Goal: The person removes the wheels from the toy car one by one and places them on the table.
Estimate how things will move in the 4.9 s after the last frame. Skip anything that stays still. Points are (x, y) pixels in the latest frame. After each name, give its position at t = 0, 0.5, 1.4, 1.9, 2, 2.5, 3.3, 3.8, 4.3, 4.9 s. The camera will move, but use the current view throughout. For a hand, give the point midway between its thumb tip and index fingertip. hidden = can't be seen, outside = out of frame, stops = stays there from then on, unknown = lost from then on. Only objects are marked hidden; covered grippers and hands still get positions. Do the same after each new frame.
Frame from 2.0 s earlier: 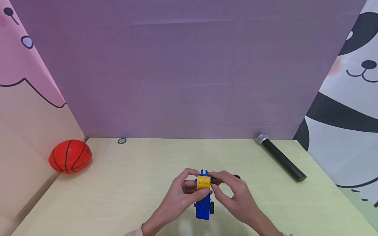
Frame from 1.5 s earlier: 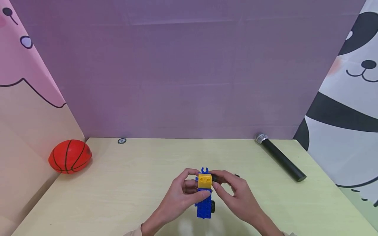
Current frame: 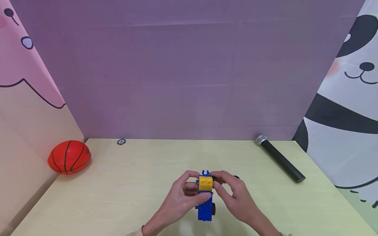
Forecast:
small black toy wheel: (214, 182) (216, 186) (214, 183) (217, 183) (217, 183) (216, 183) (217, 185) (217, 183) (218, 181) (225, 180)
right hand: (217, 176) (217, 177) (218, 177) (220, 180) (220, 180) (219, 177) (219, 180) (219, 176) (220, 179) (230, 174)

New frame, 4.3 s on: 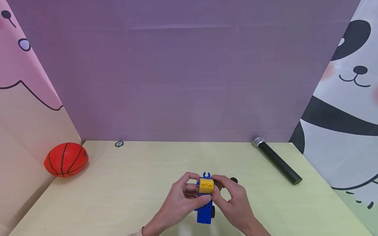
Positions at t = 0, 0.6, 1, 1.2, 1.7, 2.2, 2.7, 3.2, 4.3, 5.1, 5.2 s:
blue and yellow toy block car: (206, 199) (199, 195) (197, 194) (197, 194) (198, 194) (198, 194) (198, 193) (196, 192) (198, 185) (199, 180) (199, 181)
small black toy wheel: (216, 183) (223, 181) (227, 177) (233, 178) (247, 177) (246, 180) stops
small black toy wheel: (213, 212) (208, 208) (206, 207) (207, 207) (208, 207) (207, 207) (207, 206) (207, 203) (213, 193) (208, 191) (208, 192)
left hand: (212, 185) (206, 181) (204, 180) (204, 179) (205, 179) (204, 180) (203, 179) (202, 178) (203, 171) (207, 173) (207, 174)
right hand: (218, 180) (227, 175) (231, 170) (237, 171) (249, 174) (248, 177) (247, 178) (248, 178) (214, 186) stops

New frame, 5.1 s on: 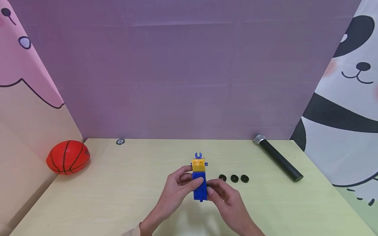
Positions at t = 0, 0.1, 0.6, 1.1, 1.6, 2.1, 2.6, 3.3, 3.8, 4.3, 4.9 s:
blue and yellow toy block car: (200, 178) (200, 179) (203, 181) (204, 183) (204, 183) (203, 181) (207, 184) (201, 179) (197, 177) stops
small black toy wheel: (209, 189) (209, 189) (212, 191) (214, 194) (214, 194) (212, 192) (216, 193) (223, 189) (219, 187) (221, 187) (223, 185)
left hand: (208, 171) (208, 172) (211, 174) (213, 175) (211, 174) (211, 175) (215, 177) (209, 173) (205, 170) stops
right hand: (212, 183) (212, 184) (216, 190) (217, 192) (216, 191) (216, 186) (219, 191) (223, 182) (221, 179) (224, 176) (227, 178)

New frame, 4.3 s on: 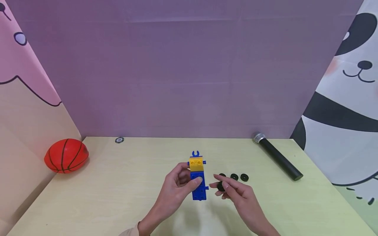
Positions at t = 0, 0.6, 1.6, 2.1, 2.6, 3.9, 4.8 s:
small black toy wheel: (221, 186) (223, 185) (260, 178) (258, 177) (256, 177) stops
left hand: (204, 169) (205, 170) (203, 170) (203, 170) (202, 169) (199, 169) (198, 175)
right hand: (223, 176) (227, 177) (260, 175) (260, 175) (258, 174) (260, 169) (218, 183)

